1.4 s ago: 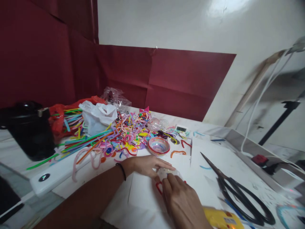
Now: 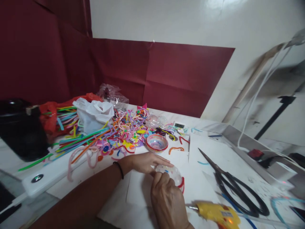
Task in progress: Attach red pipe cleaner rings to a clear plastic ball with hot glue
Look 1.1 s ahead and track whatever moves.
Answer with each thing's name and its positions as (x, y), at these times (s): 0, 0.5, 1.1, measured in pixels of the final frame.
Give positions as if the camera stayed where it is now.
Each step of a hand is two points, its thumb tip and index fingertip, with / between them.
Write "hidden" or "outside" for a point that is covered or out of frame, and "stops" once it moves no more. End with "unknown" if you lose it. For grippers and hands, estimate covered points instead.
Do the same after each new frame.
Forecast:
left hand: (161, 174)/(173, 167) (160, 185)/(175, 167) (161, 185)/(174, 167)
right hand: (163, 182)/(156, 184) (178, 177)/(171, 177) (186, 178)/(182, 174)

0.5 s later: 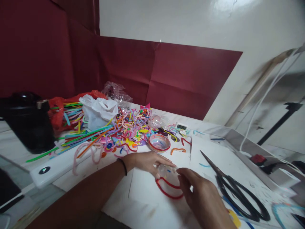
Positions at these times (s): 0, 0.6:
right hand: (180, 177)/(174, 177) (189, 178)/(184, 175)

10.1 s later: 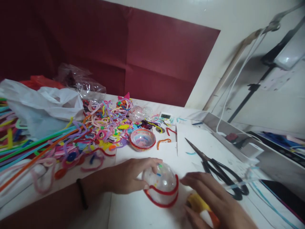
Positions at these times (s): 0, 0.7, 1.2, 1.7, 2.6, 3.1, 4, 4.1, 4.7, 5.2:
clear plastic ball with red pipe cleaner rings: (161, 183) (159, 184) (158, 184) (156, 182) (161, 182) (163, 182) (164, 183) (164, 183) (168, 183) (167, 182)
yellow hot glue gun: (202, 207) (222, 203) stops
left hand: (146, 188)/(161, 168) (147, 189)/(157, 176) (146, 189)/(156, 176) (147, 188)/(154, 177) (149, 187)/(156, 174) (150, 187)/(164, 169) (158, 189)/(169, 172) (157, 189)/(171, 173) (161, 187)/(171, 172) (162, 187)/(175, 173)
right hand: (191, 204)/(180, 188) (165, 184)/(161, 178) (164, 186)/(162, 179) (162, 187)/(159, 176) (174, 190)/(166, 178) (179, 192)/(169, 177) (182, 192)/(171, 176) (182, 192)/(171, 176) (186, 186)/(178, 174) (186, 187)/(177, 177)

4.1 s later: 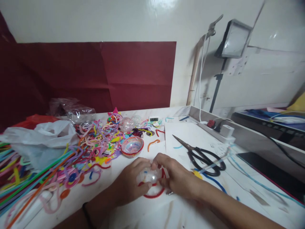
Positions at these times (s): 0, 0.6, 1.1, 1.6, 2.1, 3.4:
left hand: (147, 186)/(155, 170) (149, 183)/(156, 169) (150, 183)/(159, 169) (150, 183)/(158, 167) (149, 183)/(155, 165) (156, 180)/(153, 162)
right hand: (167, 183)/(154, 172) (169, 177)/(159, 169) (170, 178)/(160, 171) (167, 176)/(160, 171) (174, 170)/(166, 164) (208, 195)/(207, 200)

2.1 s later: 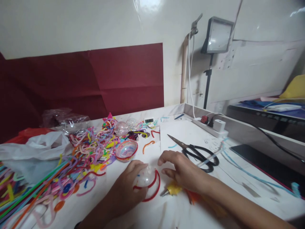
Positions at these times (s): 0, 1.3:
left hand: (143, 187)/(149, 168) (149, 183)/(147, 164)
right hand: (166, 171)/(158, 166) (202, 193)/(201, 198)

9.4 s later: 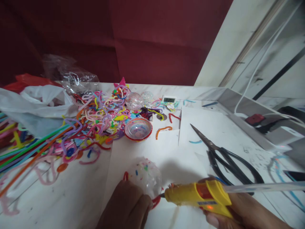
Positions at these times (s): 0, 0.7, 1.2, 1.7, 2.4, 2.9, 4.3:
yellow hot glue gun: hidden (212, 194) (208, 194) (215, 191) (215, 191) (215, 191) (203, 195)
left hand: (144, 198)/(146, 210) (137, 196)/(146, 193) (131, 188)/(132, 180) (130, 187)/(133, 168) (129, 189)/(133, 172) (128, 188)/(134, 171) (150, 200)/(149, 161)

